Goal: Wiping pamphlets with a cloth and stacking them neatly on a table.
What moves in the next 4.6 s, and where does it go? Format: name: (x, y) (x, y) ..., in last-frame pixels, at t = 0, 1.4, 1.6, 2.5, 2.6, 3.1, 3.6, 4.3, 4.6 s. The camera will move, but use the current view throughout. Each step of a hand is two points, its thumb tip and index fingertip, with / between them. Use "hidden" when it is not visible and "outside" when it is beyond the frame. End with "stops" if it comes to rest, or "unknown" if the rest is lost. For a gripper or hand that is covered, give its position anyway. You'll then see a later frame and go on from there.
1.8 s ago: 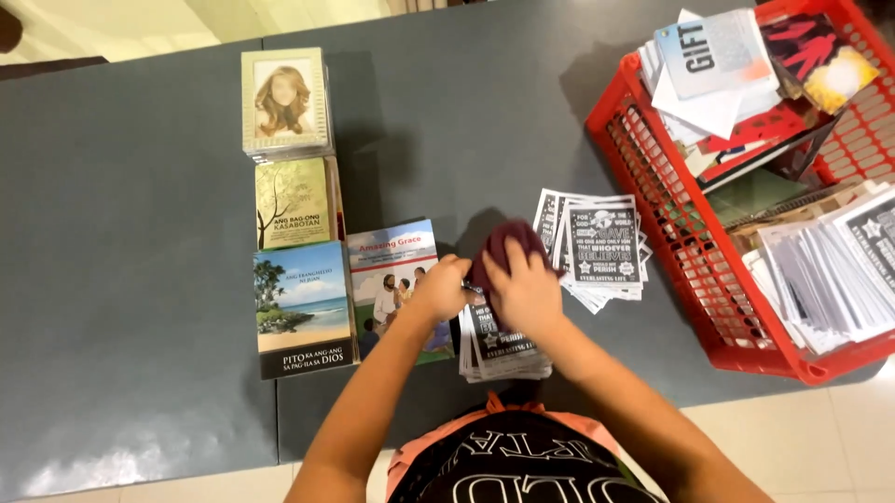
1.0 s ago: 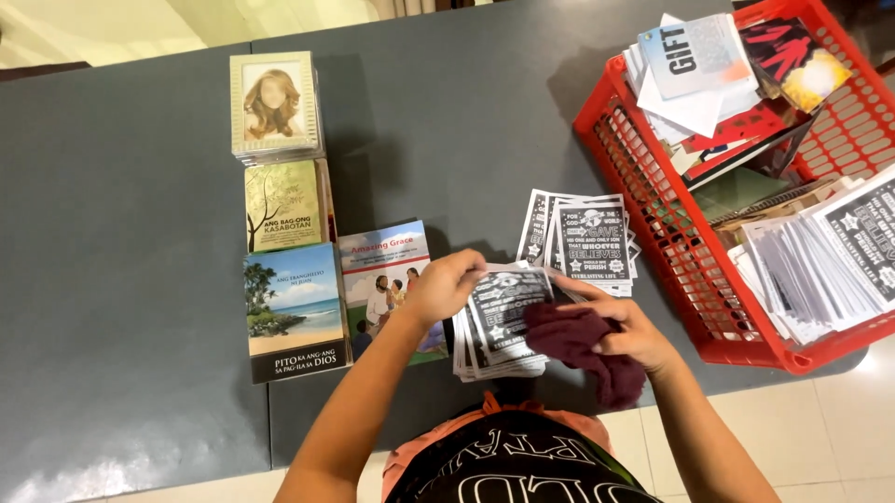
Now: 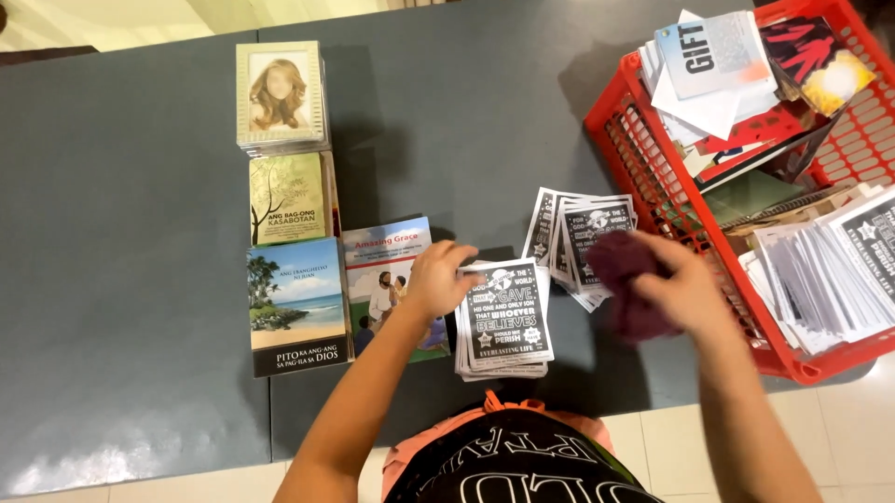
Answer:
maroon cloth: (629, 284) (582, 347) (588, 354) (603, 399) (600, 393) (644, 320) (504, 290) (547, 336) (604, 371)
black-and-white verse pamphlet: (505, 312) (501, 309) (513, 308) (521, 293) (529, 291) (605, 247) (601, 240) stops
left hand: (482, 280)/(474, 254) (476, 261)/(476, 255) (490, 262)/(486, 258) (491, 243)/(489, 243) (496, 242)/(492, 240) (474, 301)/(471, 263) (471, 301)/(470, 260) (483, 294)/(478, 261) (490, 270)/(479, 270)
right hand: (638, 284)/(631, 235) (596, 360)/(591, 307) (608, 366)/(573, 319) (627, 405)/(566, 336) (627, 391)/(569, 330) (653, 308)/(657, 261) (499, 329)/(485, 288) (558, 379)/(541, 340) (623, 377)/(589, 338)

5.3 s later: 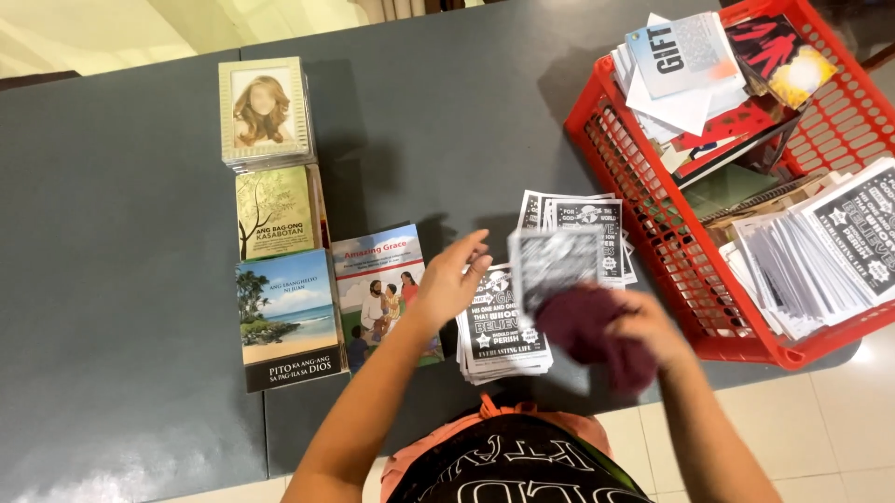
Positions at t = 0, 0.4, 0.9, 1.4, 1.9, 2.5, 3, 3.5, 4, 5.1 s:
maroon cloth: (593, 333) (619, 274) (497, 270) (524, 331) (588, 375) (596, 395) (616, 298) (495, 325) (484, 290) (585, 360)
black-and-white verse pamphlet: (557, 274) (597, 239) (597, 239) (597, 239) (597, 239) (597, 239) hidden hidden hidden hidden
black-and-white verse pamphlet: (503, 316) (503, 316) (495, 316) (499, 310) (493, 317) (510, 284) (594, 234) (584, 233) stops
black-and-white verse pamphlet: hidden hidden hidden hidden hidden (487, 337) (490, 326) (496, 309) (492, 318) (505, 305)
left hand: (490, 260)/(486, 236) (475, 294)/(473, 268) (472, 299)/(472, 271) (473, 289)/(471, 263) (475, 276)/(480, 268) (476, 246)/(474, 243) (472, 293)/(472, 268) (470, 286)/(462, 266) (454, 280)/(458, 266) (477, 270)/(474, 266)
right hand: (613, 330)/(588, 299) (624, 263)/(633, 230) (491, 301)/(483, 260) (527, 379)/(512, 339) (607, 374)/(570, 333) (619, 390)/(576, 337) (640, 287)/(617, 268) (492, 366)/(482, 335) (475, 306)/(472, 283) (610, 361)/(567, 316)

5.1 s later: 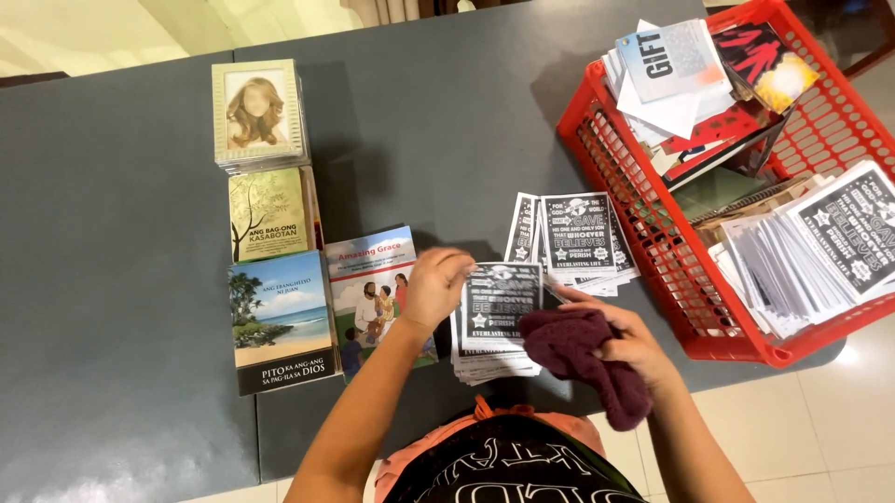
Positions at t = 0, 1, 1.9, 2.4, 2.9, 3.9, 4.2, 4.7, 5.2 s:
maroon cloth: (580, 355) (501, 315) (513, 329) (580, 354) (586, 325) (489, 260) (504, 297) (578, 346) (580, 345)
black-and-white verse pamphlet: (502, 300) (590, 235) (590, 235) (590, 235) (590, 235) hidden hidden hidden hidden
black-and-white verse pamphlet: hidden (489, 307) (489, 306) (496, 304) (546, 267) (588, 235) stops
black-and-white verse pamphlet: hidden hidden hidden hidden (494, 315) (491, 316) (485, 314) (492, 309) (505, 293)
left hand: (473, 267)/(470, 263) (463, 286)/(459, 262) (462, 285)/(457, 267) (465, 269)/(464, 268) (485, 257)/(483, 230) (458, 292)/(460, 269) (460, 288)/(460, 265) (467, 267)/(458, 267) (476, 264)/(472, 261)
right hand: (605, 355)/(562, 312) (516, 348)/(505, 306) (520, 369)/(506, 331) (596, 363)/(565, 323) (604, 333)/(572, 287) (482, 282)/(481, 243) (499, 334)/(489, 296) (587, 348)/(582, 316) (601, 346)/(568, 325)

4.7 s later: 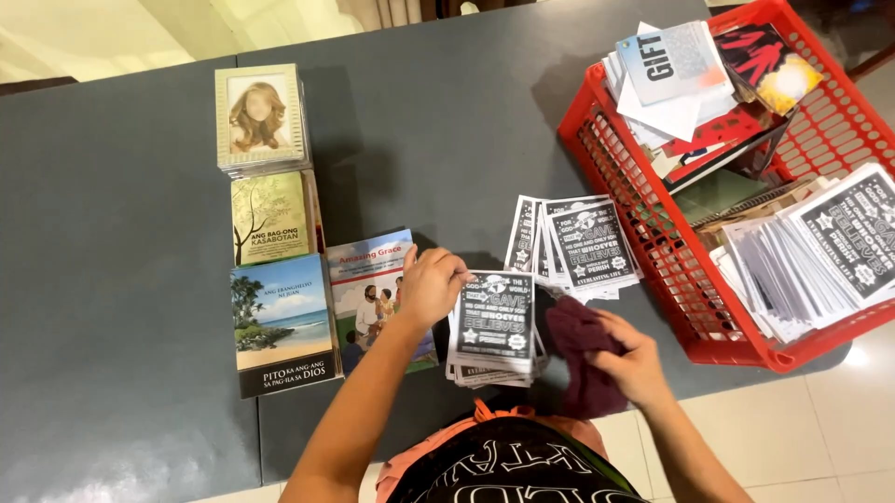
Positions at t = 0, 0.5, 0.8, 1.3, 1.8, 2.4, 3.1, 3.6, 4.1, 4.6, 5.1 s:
maroon cloth: (582, 355) (583, 354) (596, 308) (558, 315) (495, 271) (559, 353) (584, 349) (587, 308) (547, 310) (483, 301) (535, 344)
black-and-white verse pamphlet: (495, 317) (508, 302) (557, 256) (589, 243) (589, 243) (589, 243) (589, 243) (589, 243) hidden hidden hidden
black-and-white verse pamphlet: hidden hidden (498, 321) (495, 321) (494, 325) (494, 321) (498, 318) (544, 268) (586, 246) stops
left hand: (470, 276)/(461, 276) (479, 272)/(475, 269) (479, 280)/(469, 240) (466, 296)/(462, 276) (465, 296)/(463, 278) (465, 292)/(464, 282) (475, 282)/(471, 278) (485, 268)/(480, 235) (468, 302)/(469, 276) (457, 290)/(463, 269) (467, 289)/(463, 278)
right hand: (591, 357)/(586, 324) (605, 355)/(571, 334) (613, 315)/(585, 274) (565, 323)/(558, 282) (490, 291)/(488, 253) (568, 361)/(561, 326) (602, 347)/(586, 322) (600, 312)/(581, 261) (555, 320)/(549, 279) (481, 321)/(475, 284) (553, 373)/(544, 327)

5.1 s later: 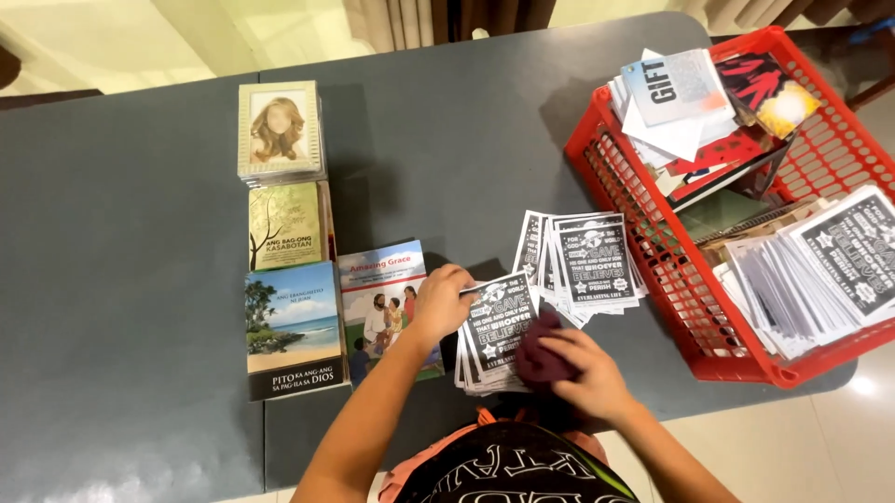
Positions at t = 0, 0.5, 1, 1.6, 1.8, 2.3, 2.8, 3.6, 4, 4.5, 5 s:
maroon cloth: (543, 352) (590, 365) (619, 308) (493, 343) (501, 292) (526, 344) (589, 355) (610, 274) (604, 286) (503, 291) (526, 343)
black-and-white verse pamphlet: (501, 324) (516, 321) (558, 275) (594, 250) (594, 250) (594, 250) (594, 250) hidden hidden hidden hidden
black-and-white verse pamphlet: hidden hidden (499, 334) (498, 326) (495, 334) (497, 328) (502, 317) (587, 241) (595, 245) stops
left hand: (475, 296)/(471, 285) (504, 283)/(504, 277) (485, 300)/(484, 260) (473, 313)/(478, 284) (476, 321)/(476, 288) (476, 316)/(476, 286) (481, 278)/(485, 272) (483, 296)/(481, 258) (481, 302)/(482, 279) stops
right hand: (561, 381)/(551, 335) (615, 352)/(565, 316) (642, 282)/(590, 275) (494, 374)/(483, 335) (500, 316)/(498, 278) (534, 386)/(520, 348) (610, 357)/(575, 311) (637, 256)/(618, 257) (616, 280)/(628, 253) (499, 316)/(494, 275) (531, 386)/(519, 346)

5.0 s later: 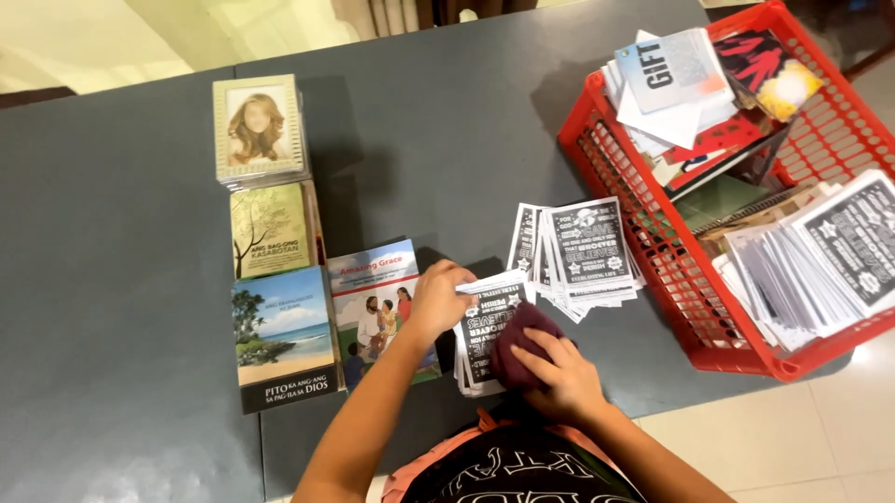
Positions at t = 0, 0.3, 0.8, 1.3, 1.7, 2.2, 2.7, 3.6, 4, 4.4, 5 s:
maroon cloth: (524, 344) (580, 359) (580, 318) (548, 308) (511, 283) (527, 353) (579, 360) (538, 318) (502, 287) (519, 351) (580, 348)
black-and-white verse pamphlet: (496, 330) (505, 327) (535, 292) (597, 248) (597, 248) (597, 248) (597, 248) hidden hidden hidden hidden
black-and-white verse pamphlet: hidden hidden (506, 337) (502, 328) (503, 330) (505, 322) (514, 322) (599, 251) stops
black-and-white verse pamphlet: hidden hidden hidden hidden hidden hidden hidden (503, 330) (503, 327) (506, 319) (520, 317)
left hand: (474, 300)/(472, 282) (477, 289)/(474, 286) (492, 284)/(499, 269) (478, 304)/(478, 284) (476, 304)/(476, 282) (477, 303)/(472, 284) (478, 291)/(483, 280) (477, 308)/(478, 275) (475, 309)/(475, 283) (476, 300)/(475, 282) (495, 290)/(475, 286)
right hand: (530, 386)/(517, 347) (589, 366)/(575, 330) (592, 317)/(567, 282) (558, 320)/(550, 279) (508, 307)/(505, 270) (540, 396)/(521, 359) (588, 362)/(567, 335) (549, 340)/(534, 299) (500, 306)/(502, 265) (532, 388)/(513, 349) (598, 339)/(564, 310)

